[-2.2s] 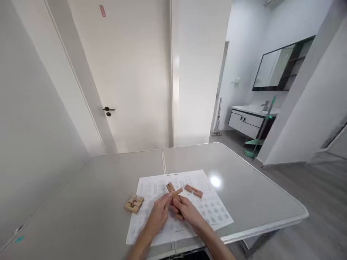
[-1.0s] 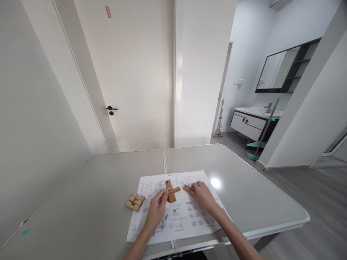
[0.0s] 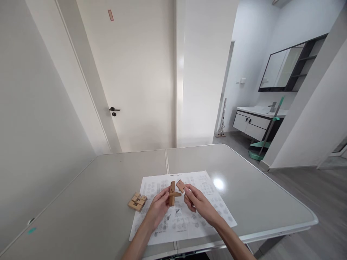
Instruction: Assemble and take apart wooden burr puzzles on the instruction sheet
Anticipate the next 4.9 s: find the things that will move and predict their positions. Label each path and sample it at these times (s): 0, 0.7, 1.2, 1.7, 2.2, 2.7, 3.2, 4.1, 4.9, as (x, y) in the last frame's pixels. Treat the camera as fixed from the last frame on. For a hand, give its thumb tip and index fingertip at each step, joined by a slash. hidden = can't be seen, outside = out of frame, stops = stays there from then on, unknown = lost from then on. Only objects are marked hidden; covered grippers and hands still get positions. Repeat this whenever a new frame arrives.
wooden cross burr puzzle of flat slats: (172, 194) (174, 200) (171, 198) (172, 202) (178, 201) (179, 203) (181, 201) (203, 175) (203, 176)
flat notched wooden puzzle piece: (182, 186) (173, 197) (169, 207) (170, 210) (177, 204) (177, 204) (179, 202) hidden hidden
left hand: (169, 192)/(173, 187) (172, 196)/(178, 192) (170, 195)/(176, 201) (170, 195)/(178, 199) (170, 196)/(183, 192) (181, 206)/(179, 189) (182, 206)/(177, 188) (176, 196)/(176, 195) (154, 204)/(153, 198)
right hand: (187, 187)/(180, 193) (180, 196)/(172, 198) (178, 203)/(178, 204) (178, 204)/(179, 208) (185, 198)/(183, 202) (186, 199)/(184, 202) (189, 193)/(186, 197) (203, 175)/(207, 178) (196, 205)/(197, 209)

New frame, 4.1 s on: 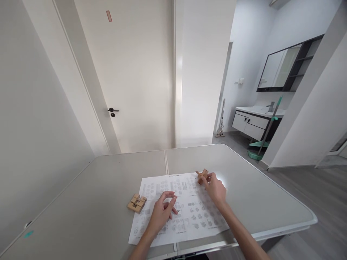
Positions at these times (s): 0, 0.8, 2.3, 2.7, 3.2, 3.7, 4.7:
wooden burr puzzle of chunky blocks: (137, 203) hidden (181, 213) (181, 214) (181, 213) (180, 213) (177, 215)
left hand: (176, 197)/(176, 196) (154, 205)/(152, 200) (187, 226)/(178, 199) (182, 229)/(178, 207) (176, 222)/(172, 201) (179, 224)/(176, 202) (181, 230)/(177, 204)
right hand: (203, 176)/(206, 179) (196, 206)/(197, 210) (196, 206)/(196, 211) (189, 225)/(187, 211) (189, 220)/(190, 218) (187, 213)/(181, 208) (181, 210)/(182, 212)

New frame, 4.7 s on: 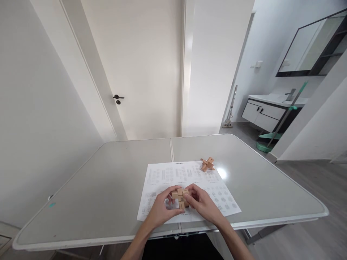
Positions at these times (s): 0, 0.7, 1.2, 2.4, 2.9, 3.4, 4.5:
left hand: (184, 210)/(181, 188) (184, 211)/(181, 188) (180, 202)/(175, 183) (179, 205)/(176, 186) (181, 208)/(179, 189) (183, 212)/(181, 190) (181, 212)/(181, 189)
right hand: (185, 193)/(185, 195) (183, 190)/(188, 197) (186, 188)/(186, 188) (185, 194)/(184, 194) (185, 197)/(182, 196) (186, 200)/(182, 199) (182, 196)/(181, 197)

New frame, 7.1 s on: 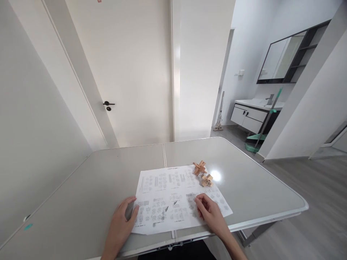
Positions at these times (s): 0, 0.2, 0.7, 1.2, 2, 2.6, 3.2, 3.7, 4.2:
wooden cross burr puzzle of flat slats: (200, 168) (200, 168) (200, 168) (200, 168) (200, 168) (200, 168) (199, 164) (186, 158) (167, 169)
left hand: (136, 206)/(136, 200) (135, 206)/(136, 200) (136, 205)/(136, 201) (134, 206)/(135, 200) (134, 206)/(135, 200) (135, 206)/(135, 199) (148, 176)/(149, 172) (153, 165)/(155, 165) (163, 166)/(170, 165)
right hand: (196, 198)/(197, 206) (196, 198)/(197, 206) (195, 198)/(197, 206) (196, 199)/(197, 206) (196, 199)/(196, 206) (189, 183)/(192, 191) (197, 162)/(194, 167) (181, 159)/(181, 167) (163, 179)/(166, 189)

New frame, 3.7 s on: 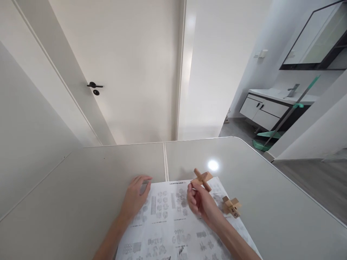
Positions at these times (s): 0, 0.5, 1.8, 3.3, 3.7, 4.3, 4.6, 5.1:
wooden cross burr puzzle of flat slats: (202, 180) (172, 199) (166, 193) (164, 194) (165, 191) (166, 193) (168, 196) (164, 191)
left hand: (150, 183)/(153, 181) (167, 203)/(177, 190) (173, 208)/(163, 181) (169, 206)/(163, 184) (165, 201)/(163, 181) (167, 203)/(166, 183) (171, 210)/(169, 185) (170, 202)/(163, 180)
right hand: (193, 181)/(193, 194) (165, 219)/(170, 236) (174, 200)/(171, 204) (172, 200)/(174, 208) (172, 200)/(171, 203) (169, 204)/(169, 211) (166, 207)/(171, 219) (173, 198)/(173, 198)

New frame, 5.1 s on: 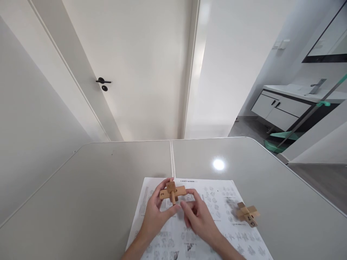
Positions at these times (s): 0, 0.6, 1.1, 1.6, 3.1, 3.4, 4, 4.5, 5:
wooden cross burr puzzle of flat slats: (172, 192) (180, 198) (182, 198) (183, 197) (187, 195) (188, 196) (186, 210) (183, 198) (177, 192)
flat notched wooden puzzle piece: hidden hidden hidden hidden (190, 197) (191, 196) (192, 198) (198, 183) (186, 203)
left hand: (179, 204)/(171, 180) (187, 214)/(178, 183) (188, 214)/(178, 183) (188, 214)/(176, 184) (179, 203)/(177, 213) (180, 204)/(177, 213) (183, 213)/(182, 220) (171, 196)/(170, 207) (164, 189)/(162, 201)
right hand: (182, 200)/(182, 199) (189, 191)/(186, 195) (189, 191)/(187, 194) (190, 192)/(186, 195) (191, 214)/(189, 177) (190, 212)/(187, 181) (190, 215)/(188, 182) (191, 190)/(201, 172) (182, 206)/(188, 187)

